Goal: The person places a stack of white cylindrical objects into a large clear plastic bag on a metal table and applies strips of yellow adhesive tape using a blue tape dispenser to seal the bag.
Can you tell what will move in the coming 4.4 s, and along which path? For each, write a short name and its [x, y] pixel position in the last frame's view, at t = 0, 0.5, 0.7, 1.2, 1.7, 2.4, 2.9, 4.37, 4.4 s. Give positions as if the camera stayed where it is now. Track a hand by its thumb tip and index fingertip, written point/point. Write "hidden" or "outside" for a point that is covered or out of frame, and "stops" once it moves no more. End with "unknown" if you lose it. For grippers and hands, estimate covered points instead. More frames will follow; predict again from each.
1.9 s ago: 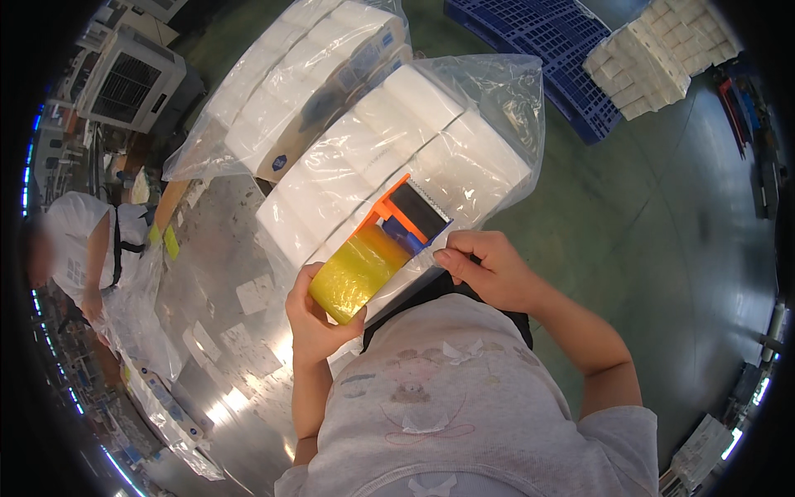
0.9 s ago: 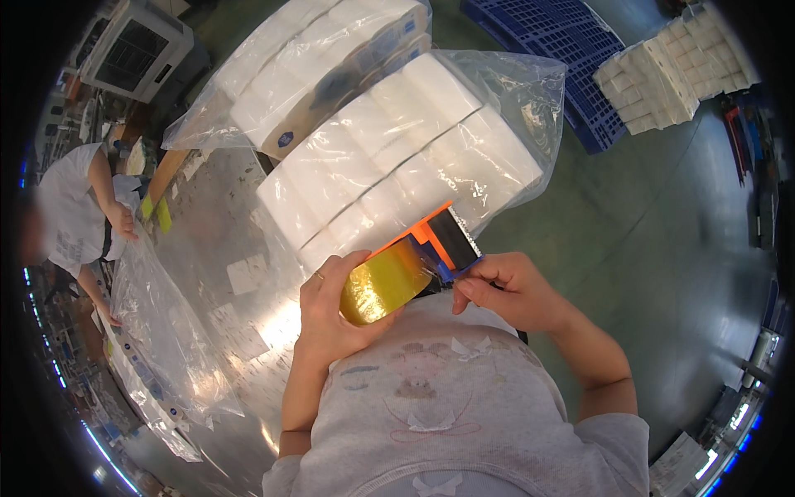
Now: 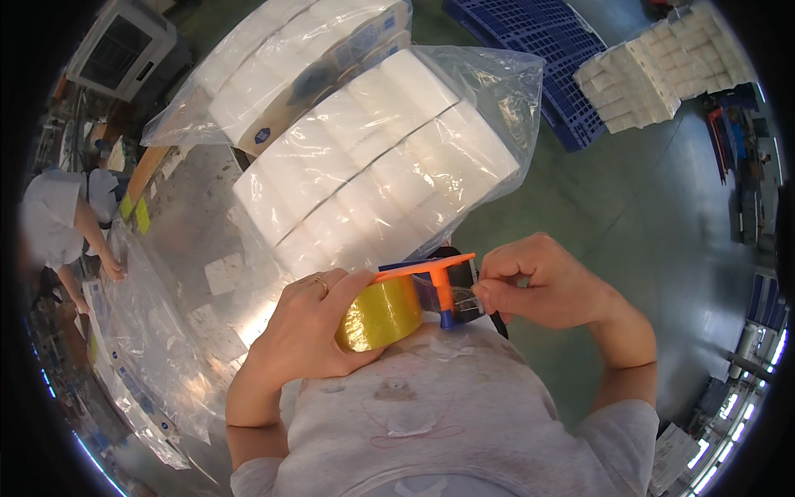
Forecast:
blue and orange tape dispenser: [437, 283] [447, 281] [431, 251] [448, 209] [452, 267] [478, 262] [581, 240] [604, 324] [603, 322]
yellow tape roll: [378, 313] [360, 314] [347, 280] [409, 251] hidden hidden [569, 294] [583, 358] [582, 358]
left hand: [380, 338]/[374, 279] [348, 356]/[345, 280] [335, 315]/[327, 243] [328, 269]/[346, 182] [284, 183]/[307, 199] [420, 337]/[432, 331] [165, 250]/[148, 251] [349, 301]/[345, 293] [349, 301]/[345, 291]
right hand: [478, 292]/[498, 305] [545, 233]/[558, 263] [543, 163]/[516, 201] [430, 273]/[462, 171] [472, 313]/[458, 270] [496, 308]/[483, 251] [582, 284]/[596, 229] [599, 354]/[618, 323] [597, 355]/[618, 324]

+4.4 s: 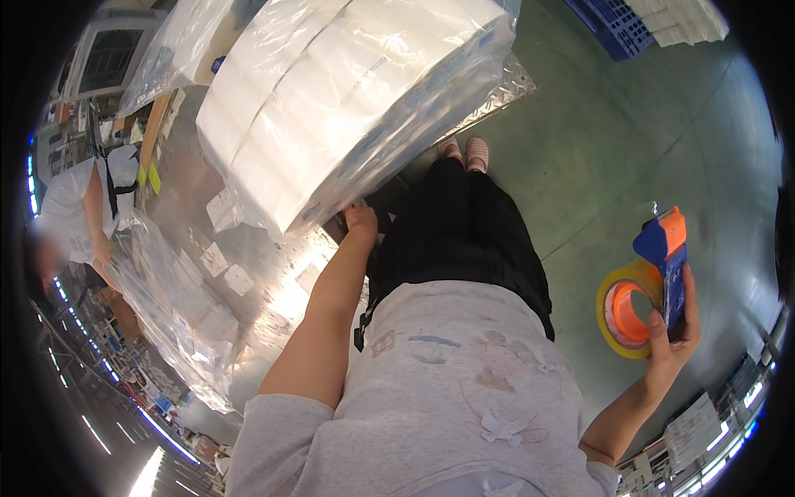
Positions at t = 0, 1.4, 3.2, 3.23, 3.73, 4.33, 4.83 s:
blue and orange tape dispenser: [665, 261] [632, 234] [460, 201] [460, 201] [471, 199] [473, 213] [527, 226]
yellow tape roll: [632, 311] [599, 291] hidden hidden hidden hidden [520, 267]
left hand: [369, 223]/[365, 213] [374, 223]/[371, 214] [229, 52]/[235, 58] [230, 52]/[236, 57] [242, 57]/[240, 55] [324, 131]/[312, 106] [400, 124]/[353, 62]
right hand: [653, 311]/[683, 267] [616, 301]/[649, 242] [481, 262]/[481, 207] [481, 262]/[481, 207] [493, 253]/[490, 203] [491, 274]/[497, 220] [538, 284]/[552, 231]

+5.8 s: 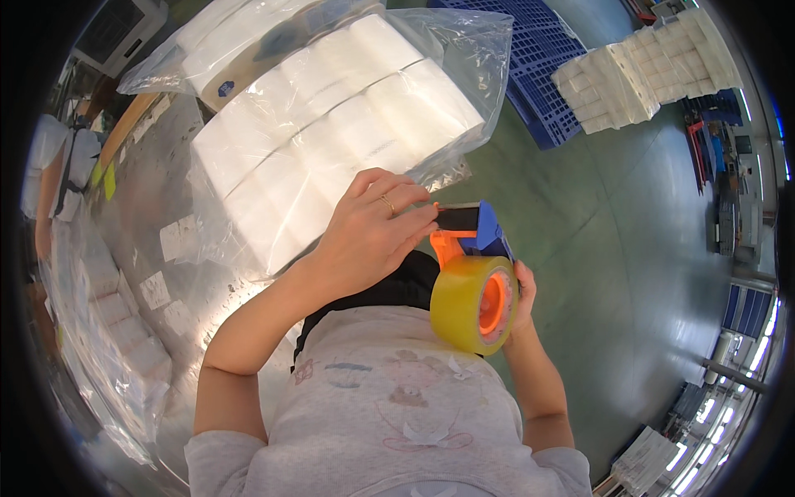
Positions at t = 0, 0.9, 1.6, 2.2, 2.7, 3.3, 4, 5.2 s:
blue and orange tape dispenser: [475, 239] [468, 213] [458, 224] outside hidden [322, 345] [476, 438] [500, 460]
yellow tape roll: [475, 304] [471, 277] [462, 276] [553, 73] hidden [360, 258] [485, 357] [510, 394]
left hand: [428, 226]/[431, 212] [422, 218]/[418, 213] [417, 208]/[412, 205] outside unknown
right hand: [520, 260]/[472, 253] [509, 241]/[468, 231] [505, 243]/[467, 230] unknown

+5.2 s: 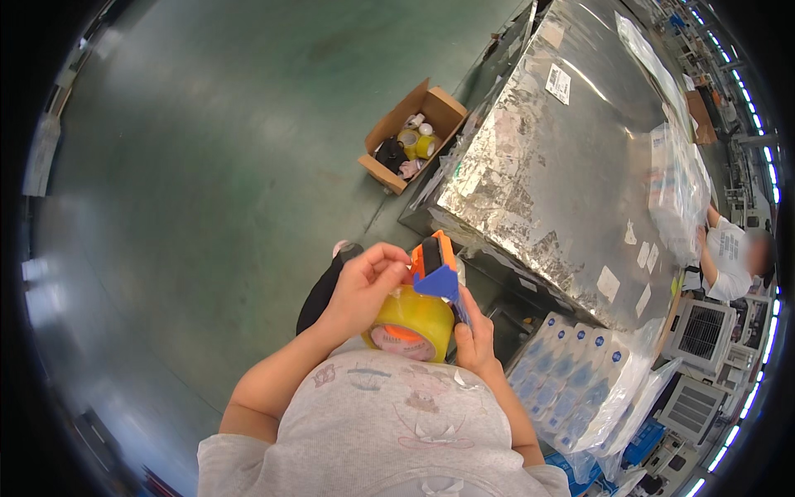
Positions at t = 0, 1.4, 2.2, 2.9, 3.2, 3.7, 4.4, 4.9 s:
blue and orange tape dispenser: [437, 276] [379, 117] [506, 135] [588, 190] [571, 187] [548, 184] [439, 335] [431, 458]
yellow tape roll: [409, 326] [343, 195] [375, 187] [406, 180] [406, 180] hidden hidden hidden
yellow tape roll: [426, 147] [426, 147] [426, 147] [426, 147] [425, 151] [436, 97] [439, 280] [457, 447]
left hand: [405, 278]/[410, 263] [324, 137]/[343, 113] [384, 127]/[390, 124] [425, 144]/[418, 141] [425, 157]/[415, 147] [416, 91]/[424, 88] [408, 275]/[458, 262] [418, 439]/[439, 458]
right hand: [456, 323]/[460, 285] [360, 141]/[385, 114] [496, 147]/[520, 140] [565, 195]/[575, 202] [571, 199]/[578, 208] [527, 182]/[532, 187] [412, 317]/[414, 337] [412, 430]/[418, 435]

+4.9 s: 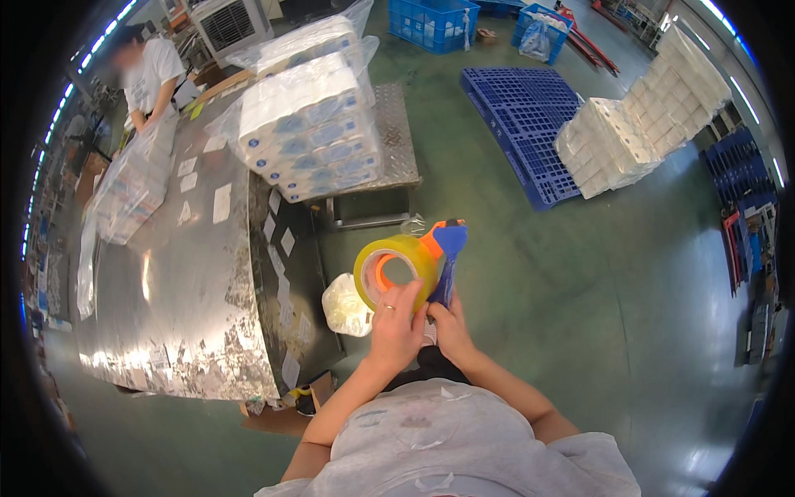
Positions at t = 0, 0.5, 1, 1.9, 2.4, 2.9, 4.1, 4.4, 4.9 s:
blue and orange tape dispenser: [442, 251] [419, 211] [416, 133] [352, 82] [312, 93] [289, 120] [308, 146] [339, 184] [345, 195]
yellow tape roll: [394, 273] [407, 247] [404, 161] [333, 106] [284, 110] [262, 125] [312, 186] [325, 202] [323, 207]
left hand: [418, 307]/[414, 282] [372, 268]/[368, 254] [340, 326]/[343, 327] [247, 208]/[250, 215] [223, 196]/[232, 200] [264, 121]/[273, 111] [273, 120]/[273, 117] [287, 184]/[287, 182] [281, 232]/[286, 221]
right hand: [424, 304]/[429, 286] [446, 251]/[430, 227] [441, 164]/[412, 156] [366, 93]/[341, 98] [307, 104]/[307, 104] [284, 151]/[309, 120] [302, 167]/[312, 140] [330, 195]/[350, 183] [332, 211]/[355, 193]

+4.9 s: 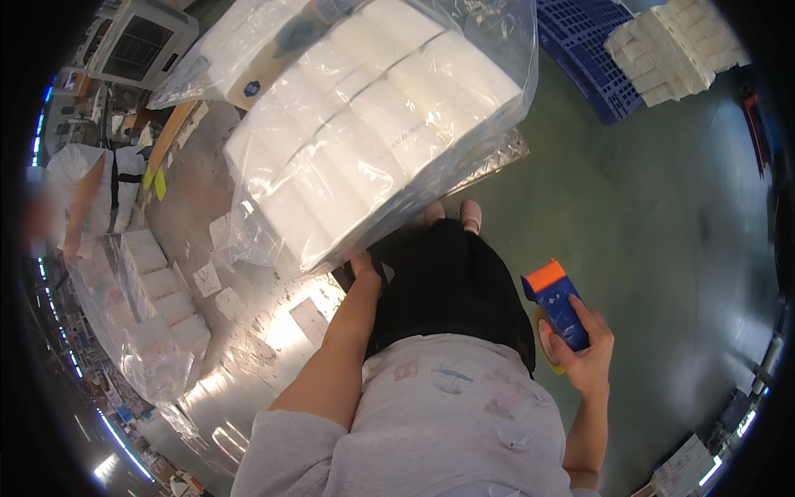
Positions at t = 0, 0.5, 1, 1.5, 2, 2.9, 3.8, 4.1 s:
blue and orange tape dispenser: [556, 302] [524, 287] [455, 261] [392, 213] [465, 250] [541, 250] [436, 8] [387, 35]
yellow tape roll: [548, 344] hidden hidden hidden hidden [556, 288] [456, 51] [425, 71]
left hand: [370, 267]/[366, 249] [423, 222]/[457, 226] [325, 123]/[346, 130] [287, 73]/[282, 81] [303, 79]/[295, 96] [437, 174]/[473, 129] [329, 173]/[294, 158] [256, 270]/[259, 264]
right hand: [555, 339]/[573, 300] [522, 345]/[554, 295] [467, 323]/[481, 265] [404, 259]/[408, 200] [472, 297]/[476, 251] [540, 261]/[549, 237] [478, 8]/[459, 9] [431, 25]/[412, 24]

